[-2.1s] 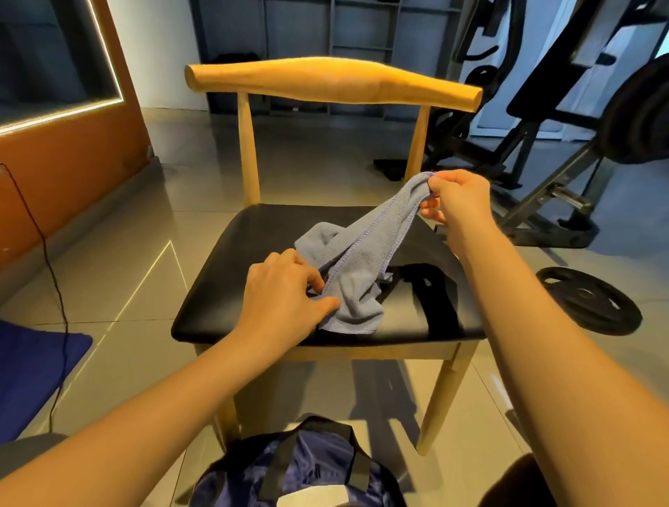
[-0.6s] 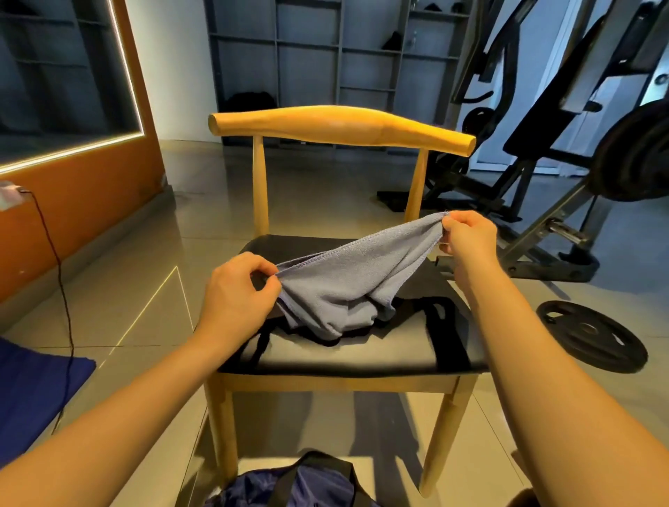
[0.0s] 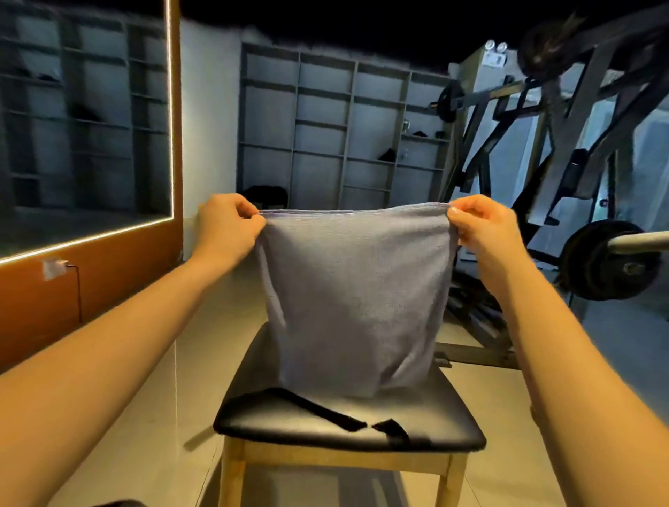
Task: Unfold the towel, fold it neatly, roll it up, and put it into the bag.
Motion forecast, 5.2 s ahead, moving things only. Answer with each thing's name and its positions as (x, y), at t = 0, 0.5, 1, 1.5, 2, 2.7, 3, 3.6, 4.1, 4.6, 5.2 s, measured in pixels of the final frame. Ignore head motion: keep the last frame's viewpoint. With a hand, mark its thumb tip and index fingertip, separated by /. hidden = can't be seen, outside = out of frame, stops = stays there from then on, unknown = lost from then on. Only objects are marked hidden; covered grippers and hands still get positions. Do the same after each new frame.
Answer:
grey-blue towel: (358, 298) (351, 304) (358, 351) (335, 391) (333, 386) (332, 369) (330, 368) (330, 371) (330, 357) (323, 368) (320, 375)
left hand: (257, 214)/(258, 213) (246, 200)/(247, 196) (274, 234)/(278, 235) (280, 306)/(284, 307) (282, 317)/(288, 315) (274, 378)/(260, 375) (257, 405)/(262, 389) (246, 384)/(251, 390) (238, 317)/(248, 323) (265, 328)/(266, 329) (277, 352)/(259, 351)
right hand: (446, 213)/(441, 212) (460, 209)/(454, 208) (450, 253)/(447, 249) (403, 323)/(397, 322) (393, 329)/(389, 330) (402, 380)/(418, 398) (401, 406)/(410, 416) (419, 422)/(411, 407) (423, 353)/(417, 351) (385, 347)/(385, 346) (366, 357)/(373, 358)

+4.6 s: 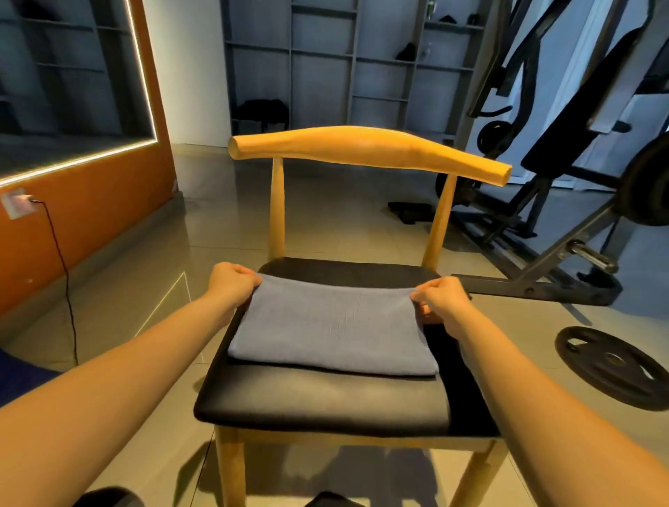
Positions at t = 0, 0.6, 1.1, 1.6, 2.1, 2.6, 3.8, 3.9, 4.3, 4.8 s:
grey-blue towel: (334, 326) (331, 333) (352, 321) (366, 323) (363, 339) (361, 344) (356, 343) stops
left hand: (259, 279)/(260, 281) (276, 307)/(254, 307) (310, 248)/(310, 247) (389, 398)/(372, 376) (341, 405)/(337, 399) (336, 400)/(335, 390) (324, 393)/(324, 374) (324, 380)/(322, 373) (312, 358)/(298, 380) (317, 382)/(313, 361)
right hand: (412, 298)/(412, 297) (387, 310)/(397, 311) (412, 340)/(410, 339) (428, 355)/(431, 356) (417, 371)/(418, 374) (406, 403)/(403, 382) (400, 399)/(406, 393) (401, 382)/(403, 381) (397, 366)/(415, 388) (397, 390)/(398, 376)

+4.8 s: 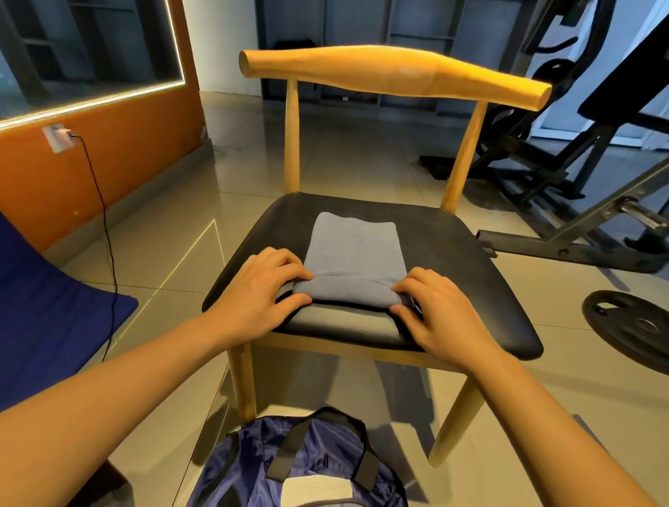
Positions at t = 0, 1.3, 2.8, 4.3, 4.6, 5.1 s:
grey-blue towel: (353, 264) (357, 273) (370, 257) (370, 252) (363, 286) (322, 409)
left hand: (313, 293)/(312, 277) (318, 261)/(313, 266) (352, 253)/(355, 245) (370, 222)/(342, 239) (366, 240)/(348, 250) (331, 323)/(304, 344)
right hand: (390, 307)/(394, 297) (397, 279)/(408, 291) (399, 248)/(397, 268) (395, 240)/(387, 251) (371, 280)/(377, 269) (318, 388)/(306, 385)

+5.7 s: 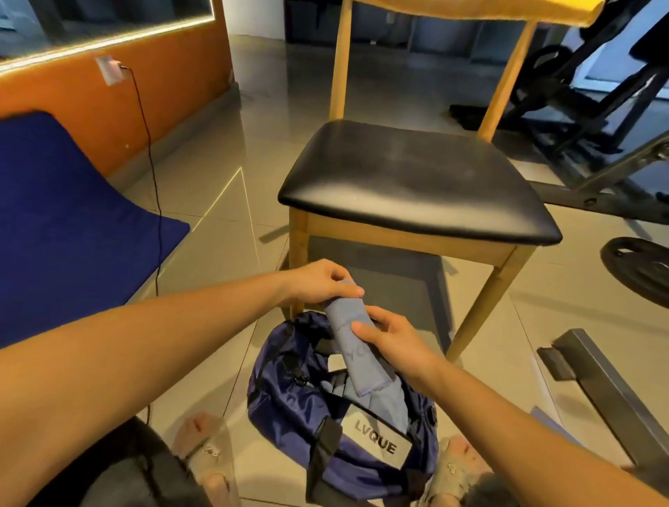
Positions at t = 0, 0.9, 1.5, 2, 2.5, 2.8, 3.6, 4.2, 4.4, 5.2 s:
grey-blue towel: (355, 340) (368, 397) (351, 387) (330, 381) (330, 393) (328, 399) (331, 396) (334, 377) (334, 377) hidden
grey-blue towel: hidden (589, 496) (589, 496) (589, 496) (589, 496) (589, 496) (589, 496) (589, 496) (589, 496) outside
navy duffel bag: (334, 413) (333, 404) (329, 396) (330, 395) (331, 396) (331, 398) (325, 394) (327, 392) (322, 393) (345, 305)
left hand: (366, 290)/(356, 297) (341, 376)/(337, 359) (342, 344)/(338, 348) (339, 355)/(340, 349) (341, 376)/(342, 354) (340, 386)/(340, 356) (339, 391)/(341, 357) (340, 375)/(341, 356) (339, 369)/(340, 354) (525, 450)/(522, 442)
right hand: (353, 321)/(348, 316) (378, 394)/(376, 389) (362, 391)/(365, 397) (338, 367)/(349, 374) (361, 387)/(361, 398) (357, 408)/(362, 414) (350, 439)/(345, 436) (365, 405)/(362, 411) (378, 399)/(375, 403) outside

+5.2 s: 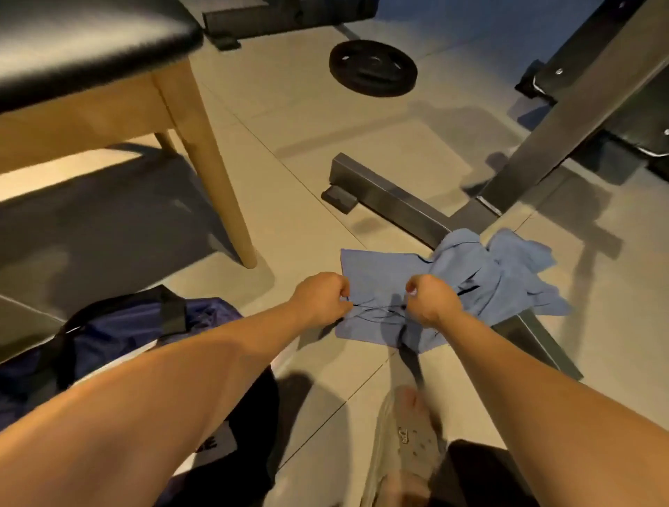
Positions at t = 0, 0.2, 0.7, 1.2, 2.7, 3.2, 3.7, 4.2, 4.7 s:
grey-blue towel: (444, 274) (448, 272) (417, 260) (438, 86) outside outside outside outside hidden
left hand: (346, 302)/(342, 297) (362, 303)/(356, 293) (356, 235)/(359, 240) outside outside outside outside unknown
right hand: (413, 298)/(411, 295) (428, 306)/(422, 290) (403, 267)/(408, 273) (453, 41)/(452, 65) outside outside outside outside unknown

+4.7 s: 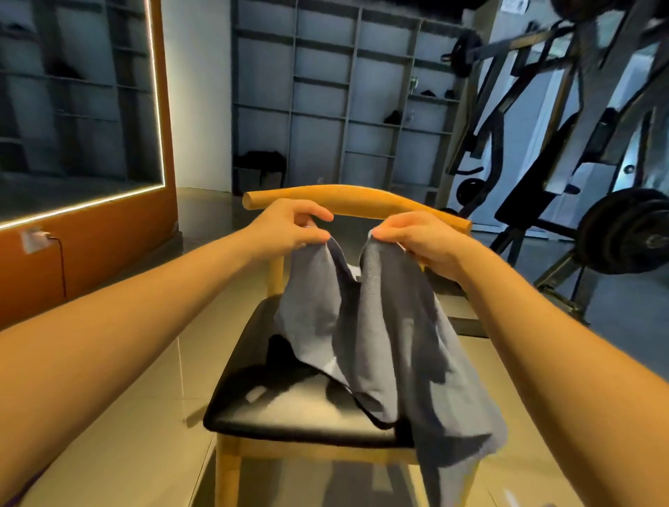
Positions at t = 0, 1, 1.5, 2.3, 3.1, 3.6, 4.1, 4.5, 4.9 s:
grey-blue towel: (387, 335) (362, 351) (381, 286) (358, 321) (353, 339) (349, 338) (347, 339) (345, 344) (346, 336)
left hand: (328, 234)/(332, 222) (292, 233)/(294, 232) (282, 190)/(294, 185) (323, 200)/(320, 195) (363, 223)/(363, 222) (360, 222)/(365, 222) (362, 224)/(363, 223) (352, 233)/(352, 222) (346, 266)/(345, 259)
right hand: (372, 230)/(370, 242) (435, 322)/(437, 329) (492, 235)/(490, 247) (424, 219)/(429, 216) (367, 225)/(368, 237) (359, 223)/(364, 231) (361, 223)/(365, 233) (354, 228)/(357, 239) (360, 223)/(359, 234)

